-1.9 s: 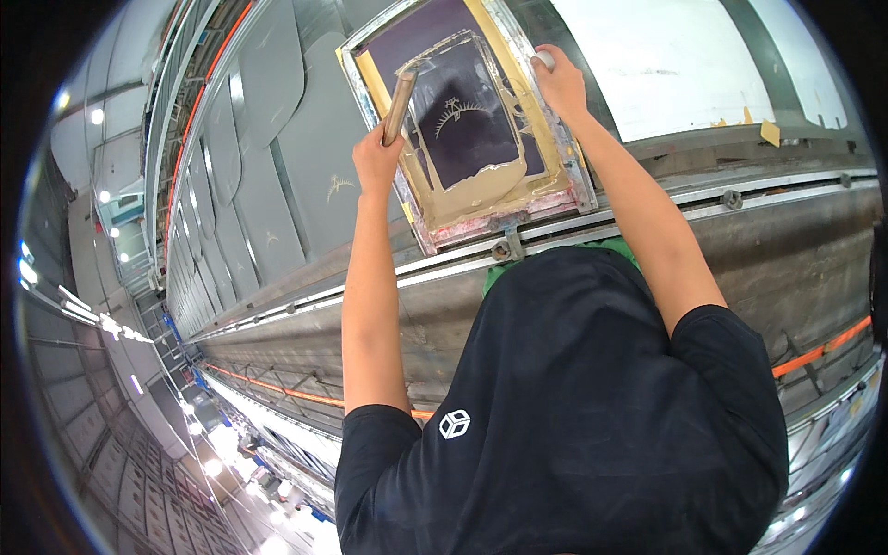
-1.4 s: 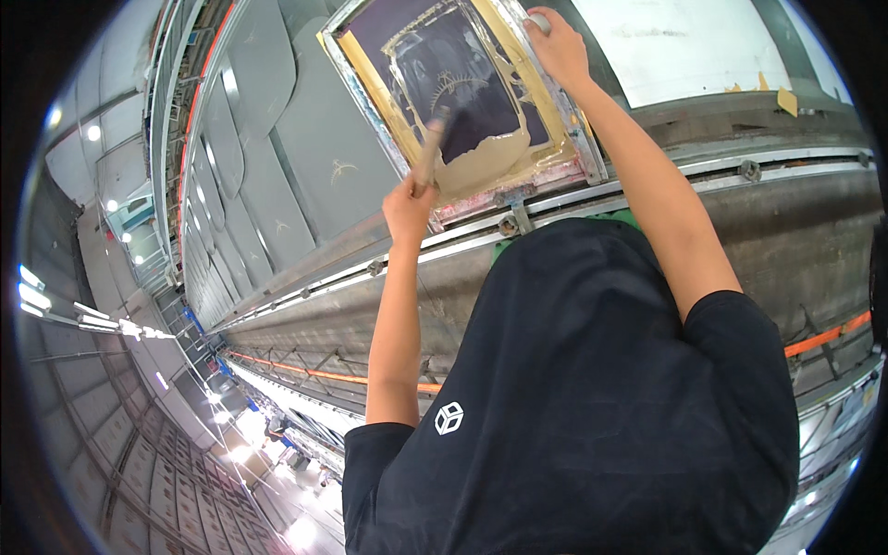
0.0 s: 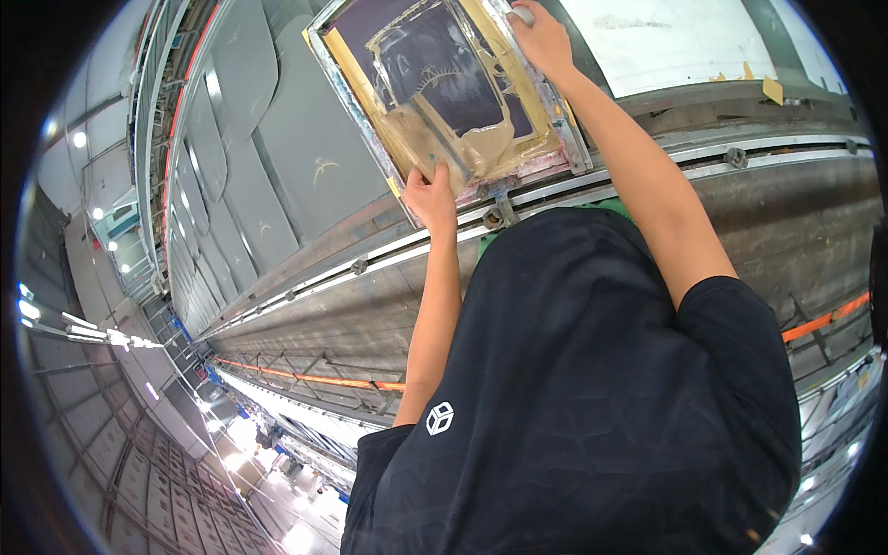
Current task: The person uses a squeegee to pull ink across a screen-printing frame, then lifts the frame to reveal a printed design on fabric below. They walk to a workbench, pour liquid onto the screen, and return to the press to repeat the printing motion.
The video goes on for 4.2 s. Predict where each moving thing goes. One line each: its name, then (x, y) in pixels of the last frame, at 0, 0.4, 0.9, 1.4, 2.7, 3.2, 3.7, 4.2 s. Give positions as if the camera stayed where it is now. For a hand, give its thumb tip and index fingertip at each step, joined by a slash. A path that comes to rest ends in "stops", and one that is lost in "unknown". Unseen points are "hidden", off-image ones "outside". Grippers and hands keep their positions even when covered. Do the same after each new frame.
wooden squeegee: (423, 140) (453, 154) (507, 141) (430, 136) (415, 180) (433, 182) (436, 146) (464, 101)
left hand: (437, 162)/(433, 162) (451, 190)/(443, 164) (468, 146)/(492, 132) (408, 170)/(410, 145) (435, 205)/(424, 198) (446, 199)/(436, 190) (446, 164)/(437, 157) (478, 124)/(471, 122)

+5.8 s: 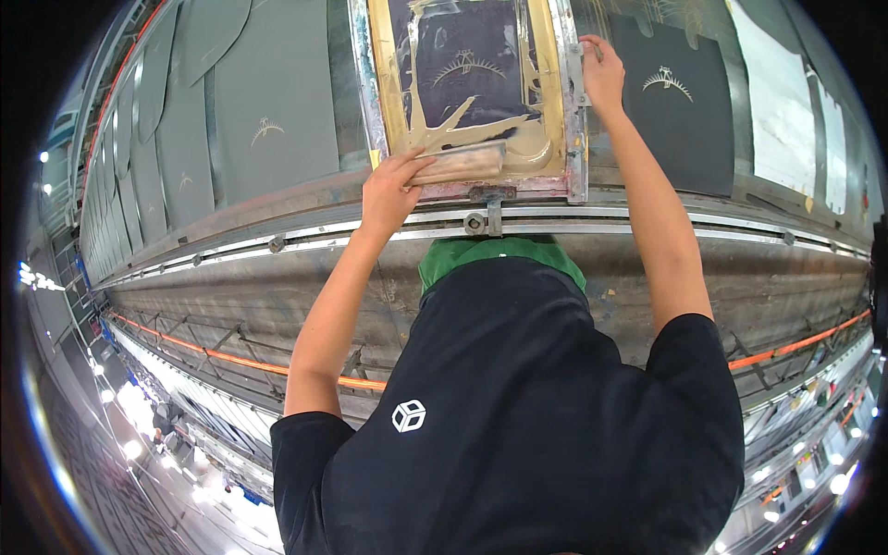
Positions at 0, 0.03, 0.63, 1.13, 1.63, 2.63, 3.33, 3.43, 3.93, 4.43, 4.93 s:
wooden squeegee: (455, 165) (451, 164) (459, 172) (465, 106) (471, 53) (472, 103) (475, 19) (475, 40) (476, 142) (472, 158) (297, 187)
metal screen-printing frame: (470, 76) (469, 78) (465, 77) (461, 72) (460, 64) (460, 64) (460, 64) (460, 64) (460, 64) (459, 68) (287, 118)
left hand: (417, 185)/(433, 158) (413, 183)/(427, 155) (422, 192)/(439, 167) (431, 129)/(447, 102) (431, 63)/(448, 45) (433, 110)/(445, 95) (431, 30)/(443, 11) (434, 50)/(444, 32) (434, 156)/(448, 133) (439, 179)/(449, 148) (285, 211)/(283, 186)
right hand: (584, 43)/(580, 40) (584, 42)/(580, 40) (577, 43)/(574, 40) (579, 53)/(585, 42) (513, 67)/(504, 44) (521, 124)/(511, 93) (515, 30)/(508, 10) (516, 51)/(511, 30) (522, 149)/(528, 118) (574, 32)/(574, 30) (354, 70)/(361, 67)

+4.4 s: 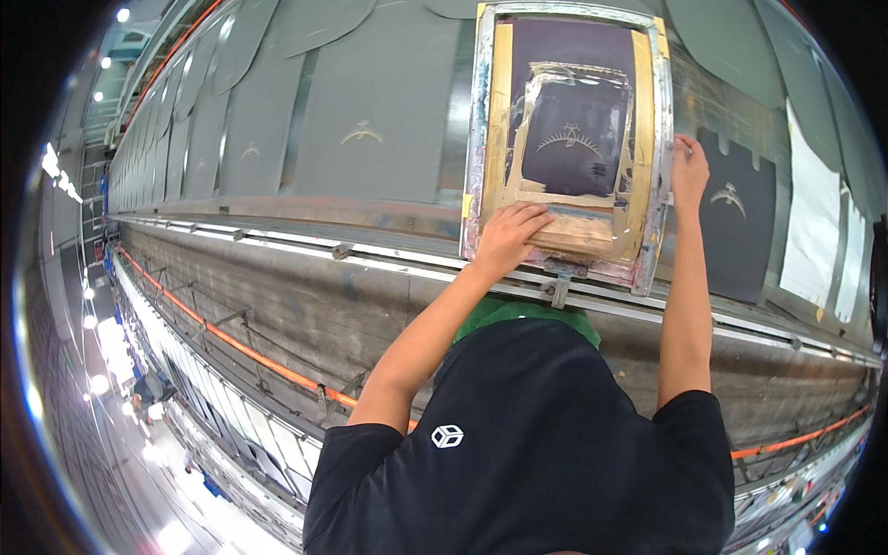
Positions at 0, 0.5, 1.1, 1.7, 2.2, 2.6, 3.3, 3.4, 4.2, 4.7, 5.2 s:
wooden squeegee: (566, 230) (382, 198) (360, 224) (383, 101) (367, 179) (391, 96) (384, 108) (391, 91) (372, 190) (299, 194) (257, 195)
metal screen-printing frame: (569, 142) (391, 126) (387, 131) (378, 123) (378, 123) (378, 123) (378, 123) (378, 123) (394, 129) (309, 129) (269, 140)
left hand: (529, 239)/(551, 215) (359, 216)/(368, 191) (337, 231)/(348, 214) (356, 104)/(370, 95) (343, 179)/(352, 165) (364, 101)/(372, 89) (355, 114)/(366, 100) (365, 97)/(374, 83) (349, 198)/(358, 180) (287, 209)/(288, 187) (246, 207)/(249, 190)
right hand: (675, 142)/(674, 139) (480, 108)/(484, 107) (468, 111)/(473, 109) (407, 113)/(407, 93) (395, 199)/(389, 171) (418, 103)/(415, 87) (411, 117)/(409, 98) (416, 102)/(416, 87) (478, 118)/(490, 111) (367, 102)/(373, 99) (308, 120)/(316, 117)

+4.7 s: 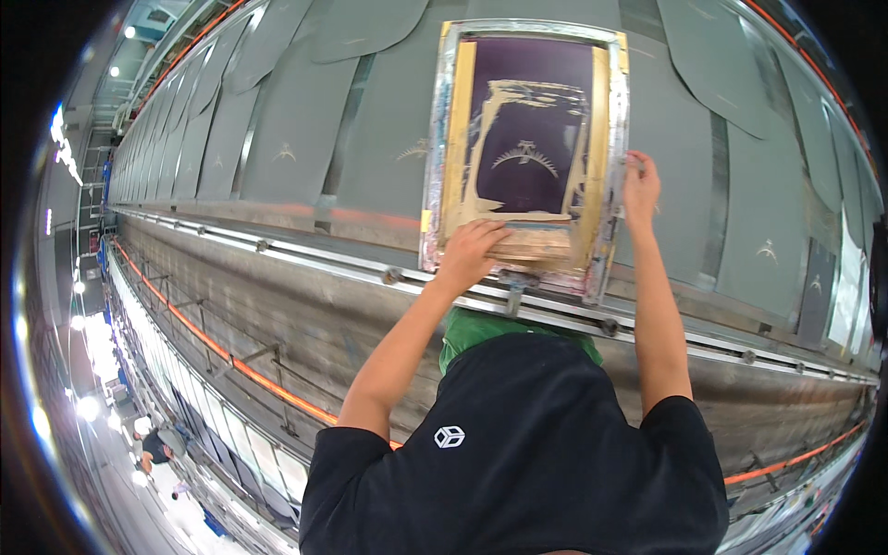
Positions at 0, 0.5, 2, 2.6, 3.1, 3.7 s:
wooden squeegee: (524, 244) (419, 227) (435, 150) (419, 210) (456, 111) (424, 215)
metal screen-printing frame: (527, 157) (435, 150) stops
left hand: (492, 259)/(508, 231) (387, 240)/(403, 216) (401, 156)/(417, 138) (387, 211)/(401, 195) (421, 110)/(436, 103) (388, 217)/(404, 204)
right hand: (630, 158)/(629, 154) (532, 146)/(535, 144) (468, 167)/(463, 146) (451, 228)/(448, 203) (486, 125)/(485, 110) (509, 184)/(523, 169)

